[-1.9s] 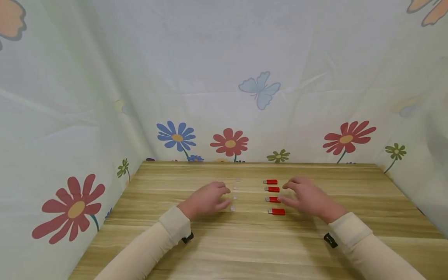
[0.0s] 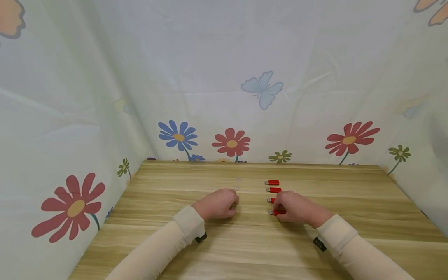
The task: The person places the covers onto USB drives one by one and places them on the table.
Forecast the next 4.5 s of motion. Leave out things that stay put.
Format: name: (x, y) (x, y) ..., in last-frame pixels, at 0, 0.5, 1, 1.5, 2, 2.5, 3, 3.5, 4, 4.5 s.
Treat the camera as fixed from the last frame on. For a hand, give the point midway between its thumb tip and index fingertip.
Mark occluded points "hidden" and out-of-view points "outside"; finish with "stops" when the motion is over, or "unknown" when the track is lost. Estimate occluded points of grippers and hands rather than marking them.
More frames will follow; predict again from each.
red USB drive: (278, 212) (277, 212) (277, 212) (277, 213) (280, 210) (278, 207) (276, 204) (273, 204) (269, 204) (266, 204)
clear plastic USB cap: (234, 208) (235, 208) (233, 209) (233, 209) (233, 205) (235, 202) (238, 201) (243, 202) (248, 203) (251, 204)
left hand: (236, 207) (236, 207) (235, 208) (233, 208) (236, 204) (237, 204) (242, 203) (247, 202) (252, 203) (255, 205)
right hand: (278, 213) (278, 212) (279, 213) (280, 213) (282, 211) (279, 209) (276, 206) (272, 206) (269, 205) (266, 205)

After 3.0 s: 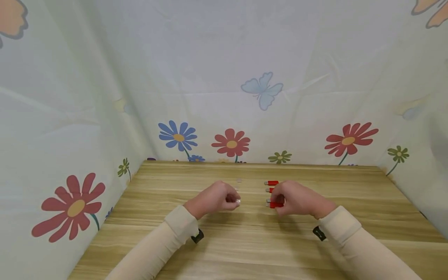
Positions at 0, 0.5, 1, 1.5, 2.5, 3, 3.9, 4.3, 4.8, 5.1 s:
red USB drive: (276, 205) (272, 204) (269, 204) (266, 204) (265, 204) (265, 205) (265, 205) (264, 206) (264, 205) (265, 200)
clear plastic USB cap: (238, 201) (243, 202) (247, 203) (250, 204) (253, 204) (253, 205) (255, 205) (256, 206) (255, 205) (256, 200)
left hand: (242, 203) (247, 202) (251, 203) (254, 205) (256, 205) (257, 206) (259, 206) (260, 207) (260, 207) (260, 203)
right hand: (276, 206) (272, 206) (268, 205) (266, 205) (265, 205) (264, 206) (264, 206) (264, 207) (262, 206) (263, 202)

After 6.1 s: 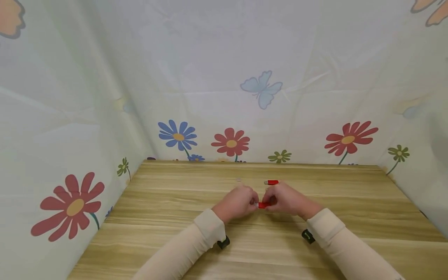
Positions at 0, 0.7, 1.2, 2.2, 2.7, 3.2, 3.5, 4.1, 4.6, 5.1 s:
left hand: (259, 203) (260, 209) (260, 208) (260, 208) (257, 206) (241, 192) (235, 193) (235, 194) (235, 197) (236, 198)
right hand: (266, 206) (266, 208) (266, 208) (267, 208) (268, 200) (275, 196) (275, 197) (276, 199) stops

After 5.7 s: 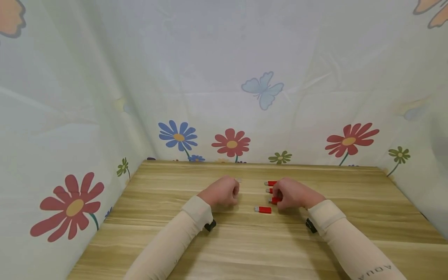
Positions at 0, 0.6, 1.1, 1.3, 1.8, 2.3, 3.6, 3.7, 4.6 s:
red USB drive: (275, 201) (277, 198) (274, 197) (273, 197) (270, 198) (268, 200) stops
clear plastic USB cap: (235, 198) (238, 198) (241, 199) (243, 200) (244, 201) (247, 201) (253, 203) stops
left hand: (237, 196) (241, 198) (244, 199) (245, 201) (246, 201) (250, 202) (256, 203) stops
right hand: (280, 200) (279, 199) (275, 199) (274, 198) (272, 200) (269, 202) stops

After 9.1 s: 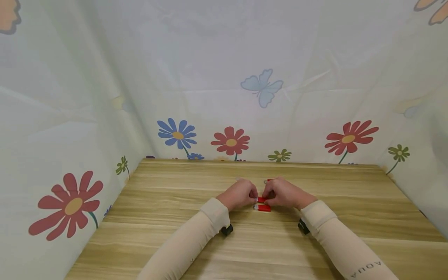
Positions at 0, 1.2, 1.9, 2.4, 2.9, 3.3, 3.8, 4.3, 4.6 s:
left hand: (259, 199) (255, 195) (239, 184) (236, 185) (235, 185) (236, 185) (233, 188) stops
right hand: (266, 200) (270, 192) (277, 189) (275, 189) (274, 189) (274, 189) (279, 191) stops

